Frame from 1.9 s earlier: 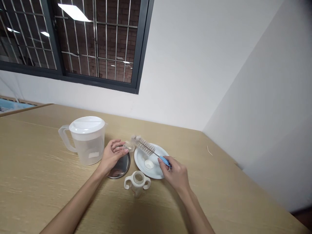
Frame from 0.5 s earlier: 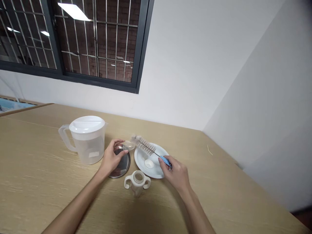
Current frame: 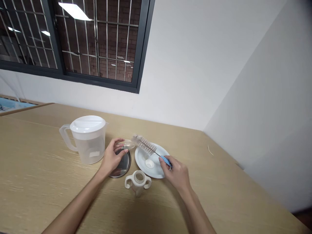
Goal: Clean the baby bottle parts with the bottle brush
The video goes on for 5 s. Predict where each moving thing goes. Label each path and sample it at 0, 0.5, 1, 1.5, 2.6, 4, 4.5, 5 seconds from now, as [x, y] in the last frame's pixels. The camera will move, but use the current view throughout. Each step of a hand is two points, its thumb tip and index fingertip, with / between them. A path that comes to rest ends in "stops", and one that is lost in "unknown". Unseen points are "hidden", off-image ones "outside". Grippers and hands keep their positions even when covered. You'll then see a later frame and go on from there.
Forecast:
clear baby bottle nipple: [128, 145] [126, 141] [124, 138] [125, 140] [129, 146] [128, 143] [128, 142] [125, 140]
left hand: [127, 149]/[123, 141] [124, 143]/[122, 141] [122, 141]/[123, 142] [124, 145]/[122, 138] [130, 151]/[123, 139] [128, 148]/[121, 139] [126, 146]/[121, 139] [121, 141]/[124, 143]

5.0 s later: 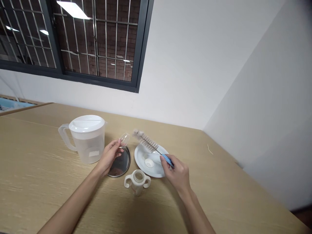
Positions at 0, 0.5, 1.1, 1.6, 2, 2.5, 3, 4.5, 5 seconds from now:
left hand: [120, 140]/[123, 143] [123, 141]/[124, 142] [122, 141]/[122, 140] [125, 145]/[120, 139] [125, 147]/[121, 139] [126, 148]/[120, 139] stops

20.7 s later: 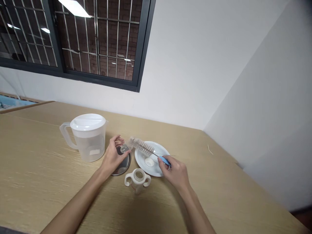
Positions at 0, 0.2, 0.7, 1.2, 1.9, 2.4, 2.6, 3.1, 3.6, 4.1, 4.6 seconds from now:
bottle brush with blue handle: [150, 151] [153, 149] [155, 148] [155, 148] [155, 149] [155, 148] [157, 146] [156, 145] [156, 145] [155, 145] [152, 149]
clear baby bottle nipple: [126, 146] [126, 146] [124, 147] [125, 147] [126, 144] [127, 143] [127, 141] [126, 142] [128, 144] [126, 140] [124, 139]
left hand: [129, 150]/[119, 136] [128, 150]/[119, 136] [128, 150]/[120, 136] [128, 151]/[122, 137] [127, 150]/[124, 138] [128, 148]/[125, 140] [128, 147]/[124, 139] [124, 142]/[125, 143] [127, 146]/[127, 139] [124, 142]/[126, 143] [121, 139]/[124, 142]
right hand: [161, 160]/[161, 160] [163, 159]/[163, 159] [165, 157]/[165, 159] [164, 158]/[165, 159] [164, 158]/[165, 159] [164, 157]/[165, 158] [166, 157]/[167, 157] [165, 158]/[166, 156] [165, 157]/[166, 156] [165, 157]/[165, 156] [161, 159]/[162, 156]

